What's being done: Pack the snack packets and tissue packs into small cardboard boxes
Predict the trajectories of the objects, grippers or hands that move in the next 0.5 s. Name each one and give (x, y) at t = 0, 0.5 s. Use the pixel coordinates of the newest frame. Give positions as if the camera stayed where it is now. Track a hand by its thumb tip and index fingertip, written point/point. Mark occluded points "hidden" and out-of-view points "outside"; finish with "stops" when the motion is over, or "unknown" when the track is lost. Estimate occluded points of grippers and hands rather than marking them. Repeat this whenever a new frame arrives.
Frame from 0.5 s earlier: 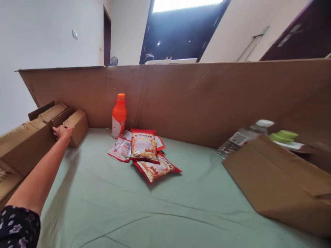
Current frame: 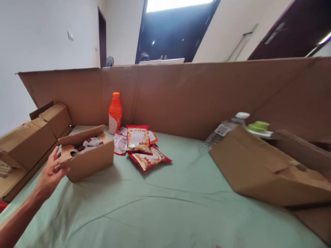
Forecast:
small cardboard box: (88, 154) (114, 215)
left hand: (71, 164)/(69, 166) (84, 245)/(85, 225)

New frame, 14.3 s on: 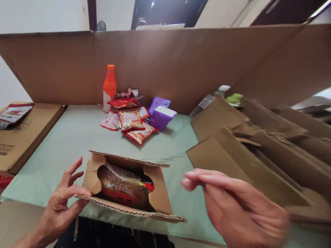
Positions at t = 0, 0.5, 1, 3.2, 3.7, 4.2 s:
small cardboard box: (127, 187) (117, 185) hidden (113, 143) stops
large clear and red snack bag: (124, 186) (113, 182) (233, 53) (152, 122) stops
left hand: (84, 195)/(90, 198) (90, 199)/(86, 159) unknown
right hand: (192, 179)/(182, 175) (129, 185)/(127, 187) (235, 98)/(216, 97) outside outside (87, 226)/(90, 221)

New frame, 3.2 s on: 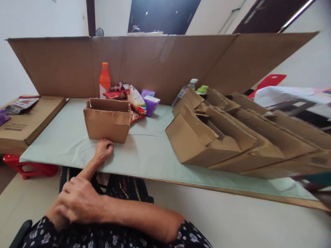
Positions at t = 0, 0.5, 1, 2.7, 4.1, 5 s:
small cardboard box: (108, 121) (108, 121) (108, 121) (108, 136) (112, 129) (117, 126)
large clear and red snack bag: (136, 101) (136, 101) (136, 101) (134, 94) (129, 73) (111, 132)
right hand: (58, 206)/(66, 197) (49, 215)/(57, 207) (87, 171)/(89, 169) (137, 104)/(139, 102) (145, 93)/(139, 97) (124, 131)/(119, 133)

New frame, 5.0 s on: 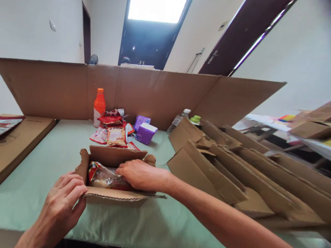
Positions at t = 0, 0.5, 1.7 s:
large clear and red snack bag: (109, 177) (118, 171) hidden
left hand: (82, 188)/(88, 193) (88, 187)/(82, 161) (97, 174)/(102, 167)
right hand: (126, 177)/(119, 178) (157, 184)/(150, 161) (140, 195)/(129, 175)

